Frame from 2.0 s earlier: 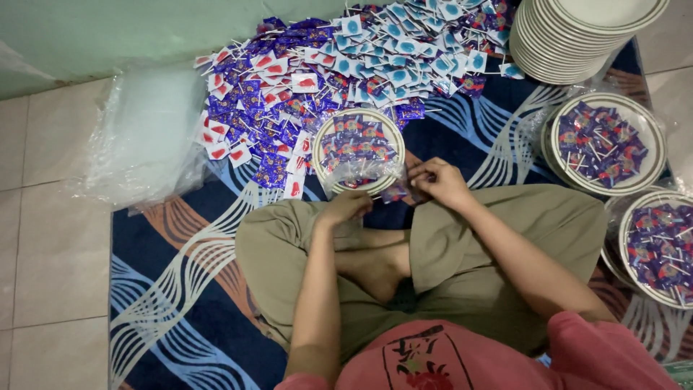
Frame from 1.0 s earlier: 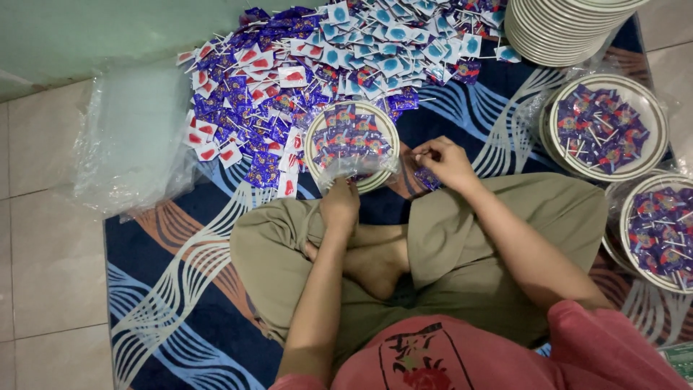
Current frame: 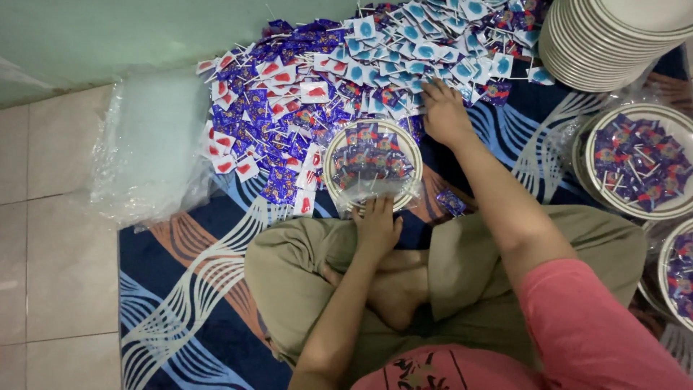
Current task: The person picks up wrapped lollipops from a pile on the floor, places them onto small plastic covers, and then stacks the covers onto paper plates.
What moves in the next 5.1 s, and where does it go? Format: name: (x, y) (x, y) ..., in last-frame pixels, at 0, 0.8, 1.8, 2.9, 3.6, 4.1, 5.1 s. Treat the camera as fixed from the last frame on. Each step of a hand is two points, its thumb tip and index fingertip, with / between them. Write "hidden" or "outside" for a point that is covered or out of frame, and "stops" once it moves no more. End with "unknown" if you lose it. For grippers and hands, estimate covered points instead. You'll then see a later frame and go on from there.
purple wrapped lollipop: hidden (423, 213) (368, 203) hidden hidden hidden hidden
purple wrapped lollipop: hidden hidden hidden hidden (434, 108) (435, 190) (375, 202)
left hand: (400, 221)/(391, 197) (411, 224)/(412, 222) (379, 203)/(368, 204) (392, 214)/(379, 205) (394, 213)/(380, 206) (391, 209)/(391, 201) (367, 208)/(369, 210)
right hand: (429, 113)/(422, 95) (429, 215)/(421, 200) (430, 206)/(428, 194) (435, 151)/(434, 132) (435, 118)/(434, 99) (456, 190)/(451, 187) (429, 209)/(426, 195)

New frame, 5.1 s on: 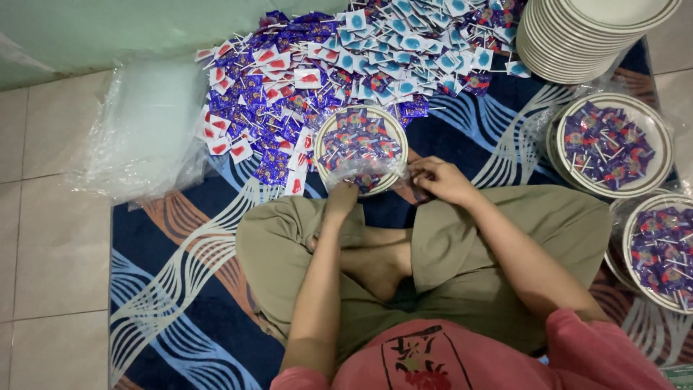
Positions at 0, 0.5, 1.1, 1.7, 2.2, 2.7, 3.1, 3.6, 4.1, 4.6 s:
left hand: (355, 185)/(357, 190) (354, 184)/(352, 185) (379, 201)/(367, 176) (333, 197)/(333, 186) (339, 180)/(332, 178) (342, 181)/(336, 173) (340, 179)/(335, 178) (340, 178)/(335, 168) (342, 185)/(344, 175) (341, 190)/(340, 183)
right hand: (412, 182)/(410, 170) (413, 180)/(410, 170) (412, 178)/(411, 169) (409, 175)/(407, 158) (409, 171)/(413, 167) (409, 172)/(412, 166) (415, 172)/(416, 165) (415, 170)/(418, 169) (411, 176)/(417, 168) (425, 171)/(429, 169)

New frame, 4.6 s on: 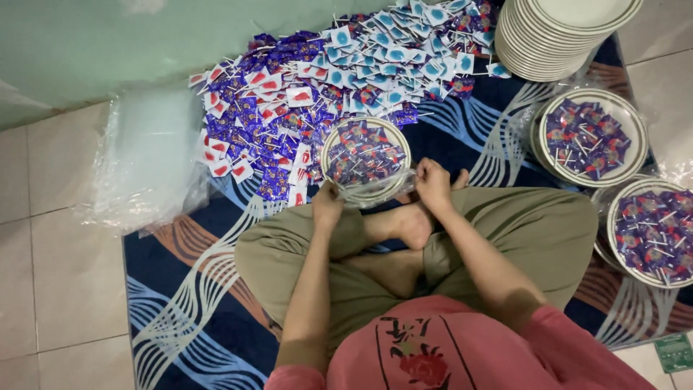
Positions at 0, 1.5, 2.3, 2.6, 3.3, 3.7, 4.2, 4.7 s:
cream plate filled with lollipops: (366, 158) (366, 158) (369, 162) (364, 159) (316, 123) (310, 118) (297, 127) (328, 133)
clear plastic bag: (367, 165) (371, 169) (376, 179) (379, 181) (354, 152) (354, 128) (340, 137) (349, 164)
left hand: (340, 200)/(337, 194) (337, 206)/(335, 198) (332, 168)/(338, 173) (319, 167)/(326, 168) (274, 147)/(276, 147) (280, 163)/(279, 163) (263, 163)/(263, 163) (281, 156)/(288, 154)
right hand: (417, 176)/(421, 174) (416, 185)/(416, 182) (437, 192)/(433, 186) (449, 192)/(448, 187) (445, 169)/(455, 166) (378, 186)/(387, 167) (410, 199)/(410, 197) (422, 181)/(416, 174)

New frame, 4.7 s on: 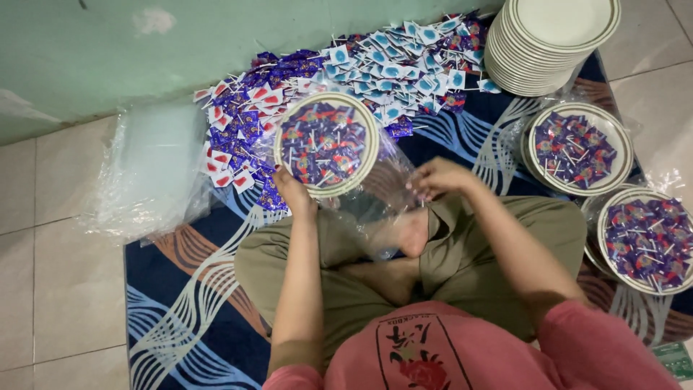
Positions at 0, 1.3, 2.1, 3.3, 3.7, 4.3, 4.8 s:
cream plate filled with lollipops: (326, 144) (402, 144) (530, 148) (581, 136) (588, 140) stops
clear plastic bag: (346, 173) (399, 148) (527, 151) (576, 137) (586, 140) stops
empty cream plate with green rim: (564, 16) (564, 16) (564, 16) (564, 16) outside outside (426, 132)
left hand: (281, 165)/(288, 164) (362, 202)/(359, 201) (482, 128)/(486, 121) (541, 104)/(532, 85) (538, 32)/(520, 13) (529, 23)/(501, 14) (382, 145)/(380, 140)
right hand: (416, 189)/(410, 183) (456, 124)/(448, 132) (609, 140)/(618, 133) (657, 134)/(682, 118) (619, 16)/(626, 22) (613, 7)/outside (460, 130)/(472, 117)

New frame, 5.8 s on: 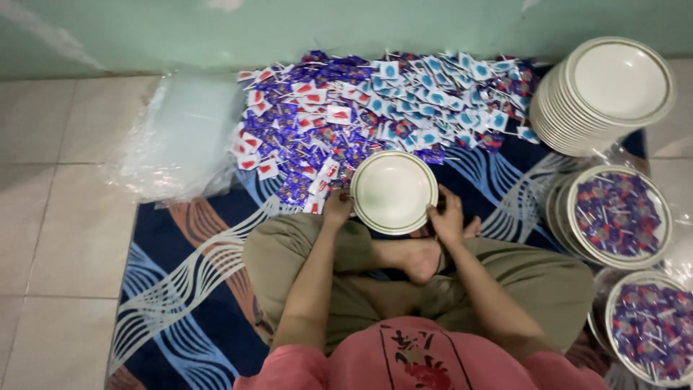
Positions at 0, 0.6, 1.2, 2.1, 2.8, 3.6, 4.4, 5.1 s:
empty cream plate with green rim: (394, 193) (399, 195) (399, 194) (396, 194) (399, 194) (401, 228) (413, 188) (419, 151)
clear plastic bag: (184, 135) (176, 136) (213, 121) (380, 145) (353, 138) (370, 139) (401, 154) (417, 141)
left hand: (351, 199)/(347, 193) (209, 177)/(201, 159) (267, 152)/(273, 145) (355, 197)/(334, 178) (349, 178)/(349, 186) (358, 178)/(361, 179) (396, 197)/(381, 191) (400, 209)/(399, 208)
right hand: (428, 205)/(440, 183) (430, 199)/(434, 185) (433, 205)/(437, 197) (418, 207)/(416, 179) (433, 196)/(438, 194) (436, 199)/(428, 184) (458, 193)/(463, 194) (431, 189)/(443, 177)

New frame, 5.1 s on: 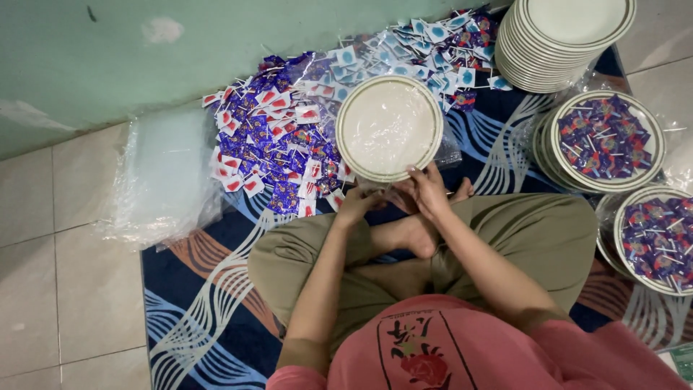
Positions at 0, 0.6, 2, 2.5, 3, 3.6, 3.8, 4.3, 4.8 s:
empty cream plate with green rim: (389, 129) (396, 119) (353, 77) stops
clear plastic bag: (384, 119) (406, 147) (360, 102) (357, 93) (356, 84) stops
left hand: (385, 191)/(384, 190) (376, 208)/(378, 208) (336, 159)/(336, 142) (331, 141)/(333, 147) (322, 102)/(323, 111) (357, 120)/(334, 95) (324, 128)/(320, 113) (331, 137)/(330, 124) (325, 107)/(329, 109)
right hand: (407, 164)/(417, 148) (410, 148)/(425, 138) (421, 126)/(425, 114) (400, 95)/(393, 100) (399, 87)/(402, 94) (385, 103)/(390, 83) (415, 97)/(413, 90) (397, 83)/(402, 89) (392, 81)/(397, 91)

